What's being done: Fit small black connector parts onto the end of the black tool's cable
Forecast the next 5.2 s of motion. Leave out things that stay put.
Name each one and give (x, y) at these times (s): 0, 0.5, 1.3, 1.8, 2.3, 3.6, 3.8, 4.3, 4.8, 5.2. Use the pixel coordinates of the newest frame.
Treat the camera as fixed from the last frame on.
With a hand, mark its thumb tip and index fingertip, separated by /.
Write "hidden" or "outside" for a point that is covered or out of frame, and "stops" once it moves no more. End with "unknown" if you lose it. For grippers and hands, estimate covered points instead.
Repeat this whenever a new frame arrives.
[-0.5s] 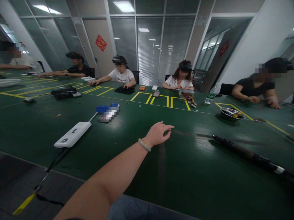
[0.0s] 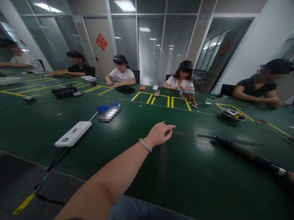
left hand: (172, 132)/(176, 127) (175, 132)/(179, 128) (178, 137)/(180, 128) (172, 142)/(175, 133) (170, 140)/(170, 136) stops

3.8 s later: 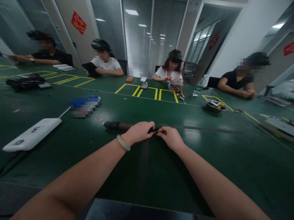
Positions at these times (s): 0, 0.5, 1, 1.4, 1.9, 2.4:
right hand: (158, 134)/(157, 133) (164, 138)/(164, 138) (163, 127)/(163, 128) (161, 134)/(161, 135) (160, 134)/(161, 135) (159, 132)/(161, 134)

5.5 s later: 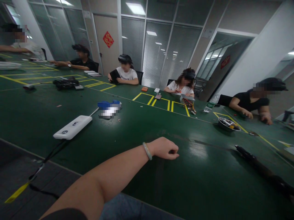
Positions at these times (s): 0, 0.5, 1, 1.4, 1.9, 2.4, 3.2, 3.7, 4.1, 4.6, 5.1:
black electric screwdriver with cable: hidden hidden hidden (156, 136) (154, 134) (154, 135) (149, 135) (151, 135) stops
left hand: (178, 157)/(173, 155) (179, 157)/(177, 156) (185, 164)/(190, 161) (177, 142)/(183, 134) (172, 150)/(174, 141) (169, 150)/(171, 143) (170, 144)/(171, 138) (172, 143)/(172, 141) (174, 147)/(175, 145) stops

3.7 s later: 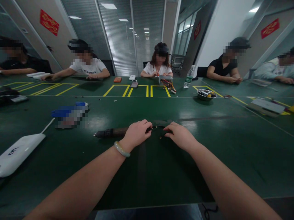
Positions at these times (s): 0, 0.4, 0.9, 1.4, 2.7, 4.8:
left hand: (151, 131)/(151, 129) (153, 135)/(155, 133) (155, 135)/(154, 132) (154, 135)/(154, 132) (153, 133)/(153, 131) (156, 151)/(152, 150)
right hand: (166, 134)/(164, 131) (166, 139)/(165, 138) (169, 144)/(167, 144) (165, 135)/(164, 135) (157, 130)/(155, 129) unknown

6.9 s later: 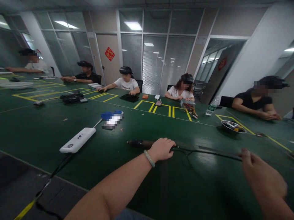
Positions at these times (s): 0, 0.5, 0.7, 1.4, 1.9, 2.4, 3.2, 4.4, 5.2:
left hand: (174, 152)/(175, 146) (173, 151)/(176, 148) (174, 151)/(174, 148) (174, 151)/(173, 149) (174, 151)/(173, 149) (174, 151)/(173, 149) (174, 151)/(173, 149) (182, 164)/(181, 163) (178, 173)/(177, 171)

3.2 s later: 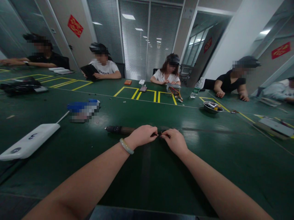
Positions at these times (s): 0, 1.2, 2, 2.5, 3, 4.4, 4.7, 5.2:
left hand: (156, 137)/(156, 135) (164, 149)/(162, 148) (160, 158)/(159, 156) (160, 159)/(160, 156) (163, 159)/(161, 156) (155, 136)/(156, 130) (155, 140)/(156, 134) (160, 141)/(161, 137)

